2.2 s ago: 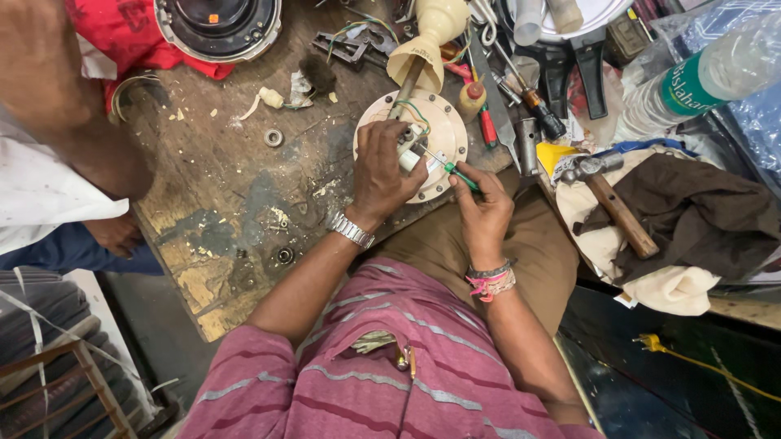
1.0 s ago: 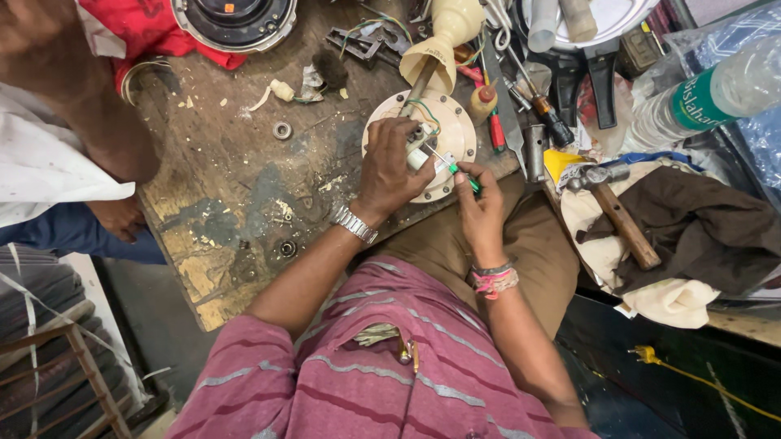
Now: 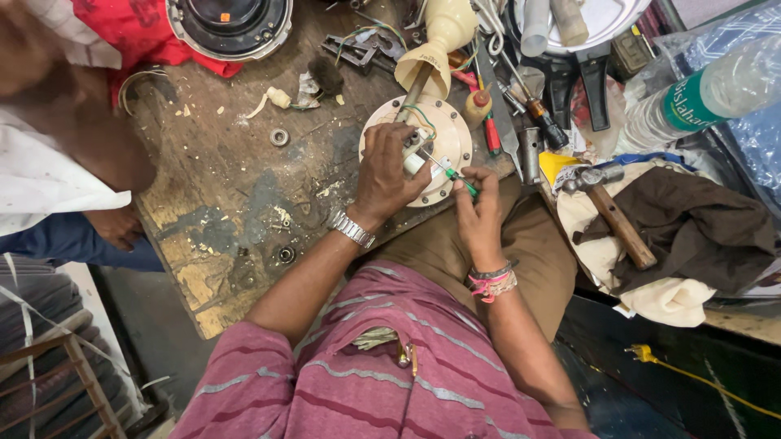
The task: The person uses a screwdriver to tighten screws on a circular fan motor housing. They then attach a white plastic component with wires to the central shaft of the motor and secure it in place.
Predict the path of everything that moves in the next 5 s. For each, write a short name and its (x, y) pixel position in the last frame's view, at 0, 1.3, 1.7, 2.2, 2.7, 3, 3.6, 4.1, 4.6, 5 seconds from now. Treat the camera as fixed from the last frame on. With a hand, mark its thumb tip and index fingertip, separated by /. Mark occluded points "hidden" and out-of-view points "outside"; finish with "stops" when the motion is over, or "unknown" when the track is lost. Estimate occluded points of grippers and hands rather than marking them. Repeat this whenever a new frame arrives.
green-handled screwdriver: (453, 174) (450, 177) (444, 177) (449, 169) (467, 167) (454, 174) (459, 170) (453, 169) stops
right hand: (457, 179)/(464, 170) (459, 176)/(463, 184) (451, 177)/(454, 181) (447, 173)/(454, 166) (457, 171)/(460, 154) (451, 178)/(455, 165) stops

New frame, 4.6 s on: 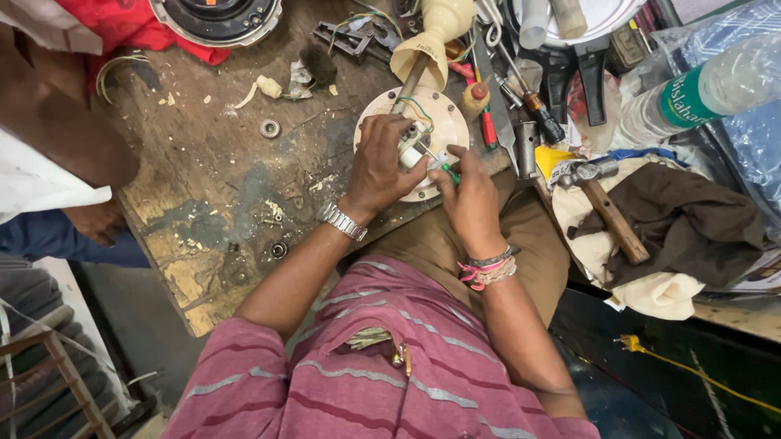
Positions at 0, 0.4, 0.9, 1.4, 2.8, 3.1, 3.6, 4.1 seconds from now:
green-handled screwdriver: (445, 167) (445, 166) (441, 162) (443, 166) (440, 169) (437, 168) (430, 166) (451, 182)
left hand: (426, 158)/(408, 120) (425, 158)/(408, 121) (425, 159)/(408, 121) (422, 159)/(407, 122) (421, 160)/(408, 122) (417, 160)/(407, 122) (417, 162)/(403, 122) (405, 161)/(402, 166)
right hand: (438, 167)/(448, 158) (437, 169)/(452, 158) (441, 161)/(445, 158) (439, 166)/(450, 158) (434, 167)/(432, 155) (433, 180)/(420, 152) (439, 169)/(427, 154) (448, 188)/(444, 174)

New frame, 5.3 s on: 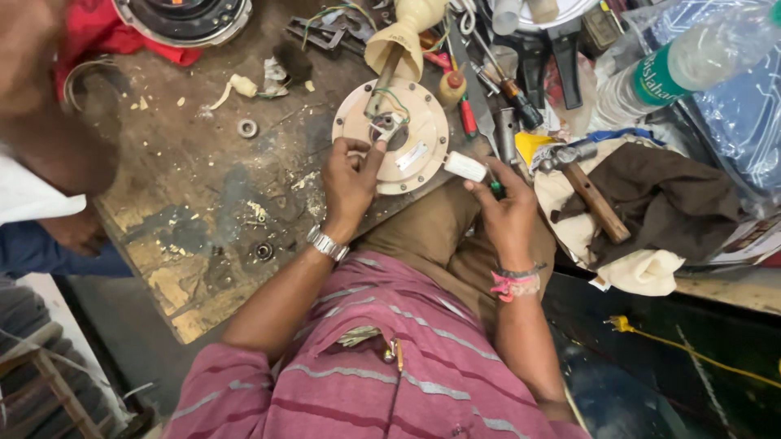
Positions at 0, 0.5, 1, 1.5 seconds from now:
green-handled screwdriver: (495, 187) (485, 194) (480, 191) (543, 208)
white cylindrical capacitor with wires: (465, 167) (450, 176) (448, 178) (511, 184)
left hand: (384, 148)/(374, 153) (427, 164)/(430, 167) (406, 156)/(408, 159) (314, 110)/(316, 110)
right hand: (469, 181)/(485, 157) (455, 191)/(469, 163) (452, 192)/(465, 165) (504, 200)/(523, 176)

